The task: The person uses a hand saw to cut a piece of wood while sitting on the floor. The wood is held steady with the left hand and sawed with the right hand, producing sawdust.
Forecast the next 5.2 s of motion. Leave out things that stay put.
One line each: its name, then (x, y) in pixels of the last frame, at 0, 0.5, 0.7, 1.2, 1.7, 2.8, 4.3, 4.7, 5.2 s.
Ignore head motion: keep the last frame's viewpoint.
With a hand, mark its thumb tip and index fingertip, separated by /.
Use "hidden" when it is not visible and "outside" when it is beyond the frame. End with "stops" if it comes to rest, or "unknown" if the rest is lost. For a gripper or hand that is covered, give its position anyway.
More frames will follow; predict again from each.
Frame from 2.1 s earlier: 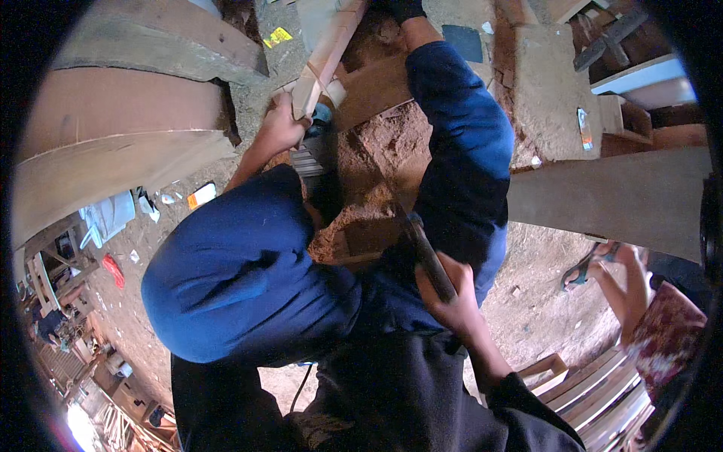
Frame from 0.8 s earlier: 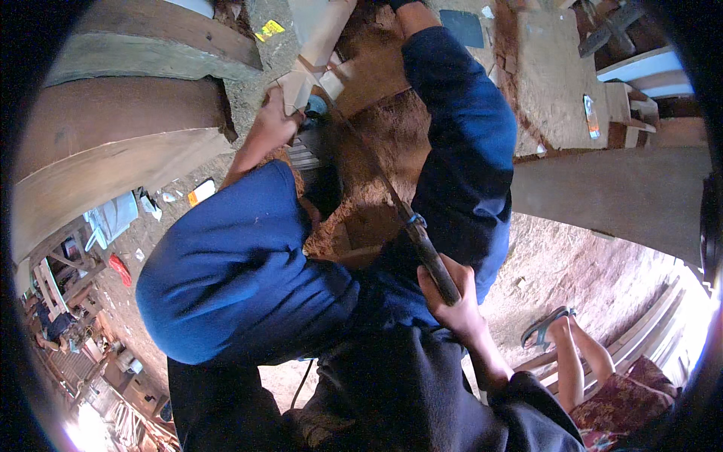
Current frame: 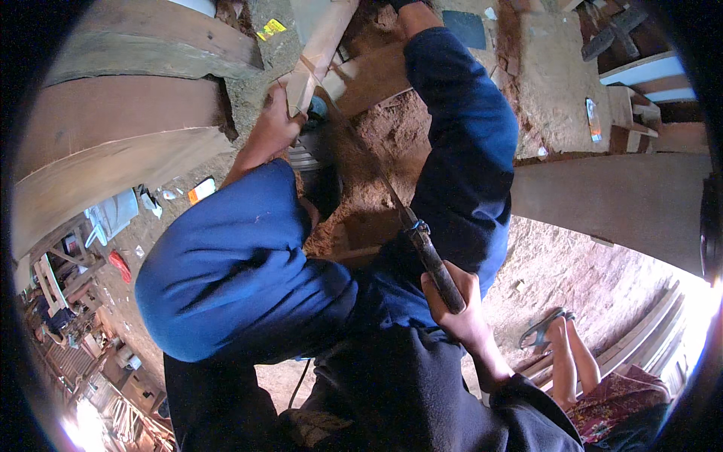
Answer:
hand saw with dark handle: (398, 203) (393, 189) (387, 174) (395, 199) (383, 179) (396, 202) (386, 185) (385, 183) (397, 197)
right hand: (426, 274)/(431, 281) (425, 266)/(427, 270) (416, 250)/(417, 252) (423, 273)/(422, 275) (413, 255)/(414, 255) (423, 280)/(428, 286) (413, 257)/(418, 263) (413, 254)/(418, 262) (426, 281)/(427, 274)

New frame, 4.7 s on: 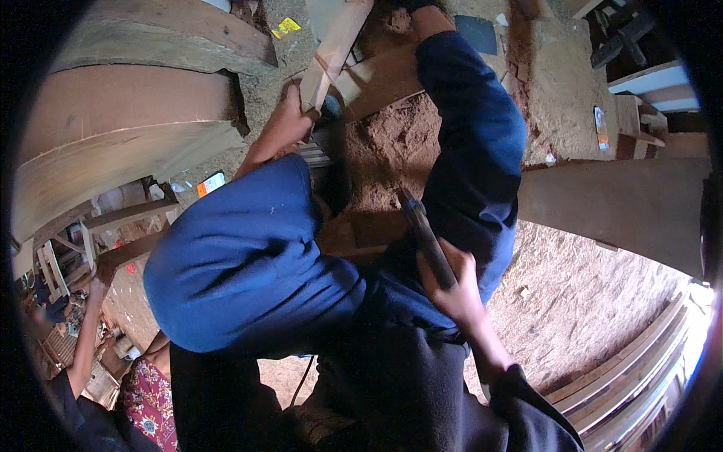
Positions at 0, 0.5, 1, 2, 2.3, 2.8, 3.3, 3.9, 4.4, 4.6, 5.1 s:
hand saw with dark handle: (396, 183) (407, 197) (399, 172) (396, 183) (383, 159) (393, 179) (407, 198) (391, 162) (390, 171) (404, 202) (397, 181)
right hand: (420, 254)/(425, 262) (433, 281)/(433, 274) (427, 241)/(428, 244) (418, 257)/(421, 262) (406, 230)/(411, 234) (418, 259)/(419, 252) (430, 282)/(432, 281) (415, 231)/(421, 237) (412, 238)/(417, 244) (430, 279)/(434, 285) (419, 252)/(425, 258)

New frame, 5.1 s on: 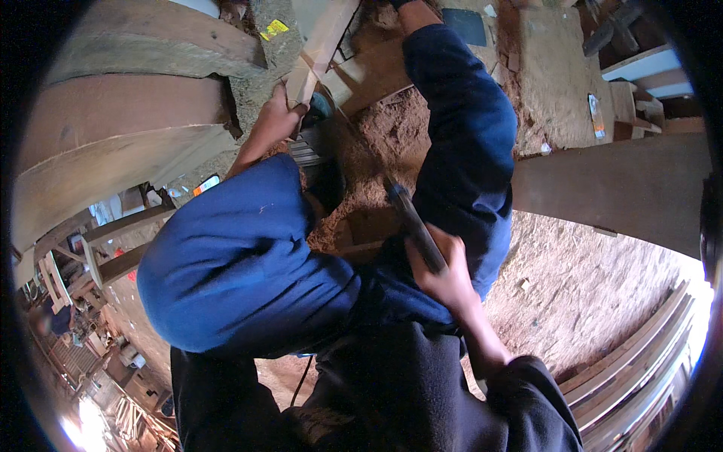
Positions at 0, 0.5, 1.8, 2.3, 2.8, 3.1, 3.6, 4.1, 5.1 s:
hand saw with dark handle: (384, 175) (378, 161) (382, 164) (386, 174) (398, 195) (384, 173) (398, 196) (403, 196) (400, 152)
right hand: (410, 244)/(416, 250) (405, 228)/(408, 233) (409, 237)/(413, 243) (412, 247)/(417, 252) (423, 265)/(428, 273) (407, 243)/(411, 247) (423, 269)/(431, 280) (435, 273)/(441, 280) (428, 228)/(435, 234)

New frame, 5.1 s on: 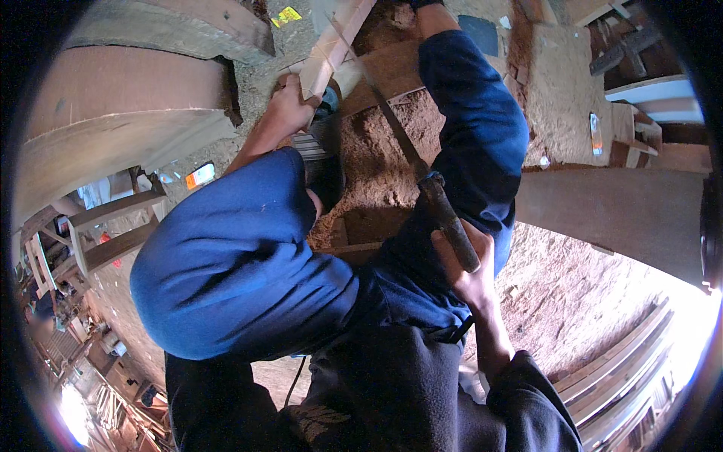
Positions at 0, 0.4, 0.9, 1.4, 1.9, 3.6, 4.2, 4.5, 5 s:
hand saw with dark handle: (411, 156) (401, 152) (400, 171) (397, 174) (397, 171) (409, 169) (405, 185) (400, 179) (407, 193)
left hand: (318, 97)/(297, 79) (326, 94)/(309, 70) (321, 88)/(299, 78) (319, 89)/(297, 70) (322, 93)/(298, 76) (320, 93)/(296, 77) (316, 92)/(298, 72) stops
right hand: (435, 235)/(441, 241) (427, 229)/(432, 231) (422, 246)/(429, 253) (421, 250)/(426, 255) (420, 249)/(425, 254) (434, 244)/(434, 245) (429, 261)/(432, 263) (426, 257)/(426, 255) (432, 272)/(434, 272)

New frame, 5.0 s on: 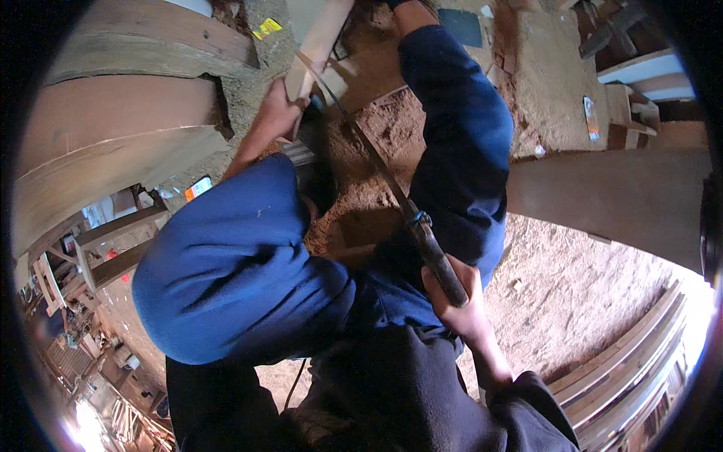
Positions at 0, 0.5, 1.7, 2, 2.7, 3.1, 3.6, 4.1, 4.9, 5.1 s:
hand saw with dark handle: (396, 194) (390, 188) (391, 194) (381, 174) (372, 155) (377, 166) (372, 156) (388, 181) (370, 161) (390, 197)
right hand: (424, 272)/(426, 272) (414, 256)/(417, 260) (419, 270)/(421, 271) (410, 248)/(412, 247) (401, 233)/(403, 230) (406, 237)/(408, 240) (402, 229)/(405, 230) (412, 251)/(412, 256) (399, 236)/(403, 238) (413, 266)/(415, 273)

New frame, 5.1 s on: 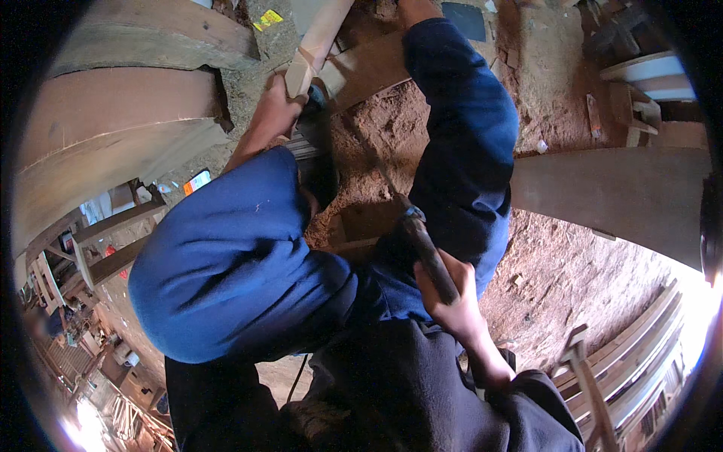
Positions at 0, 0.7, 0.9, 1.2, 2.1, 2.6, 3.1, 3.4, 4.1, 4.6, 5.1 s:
hand saw with dark handle: (392, 190) (386, 168) (383, 175) (394, 187) (390, 189) (390, 171) (368, 151) (372, 176) (383, 179) (380, 191) (385, 178)
right hand: (416, 260)/(419, 267) (413, 246)/(417, 252) (411, 242)/(415, 248) (418, 257)/(421, 262) (417, 260)/(422, 268) (410, 241)/(412, 240) (392, 228)/(400, 234) (398, 253)/(403, 256) (403, 251)/(405, 251) (410, 265)/(409, 260) (409, 241)/(413, 246)

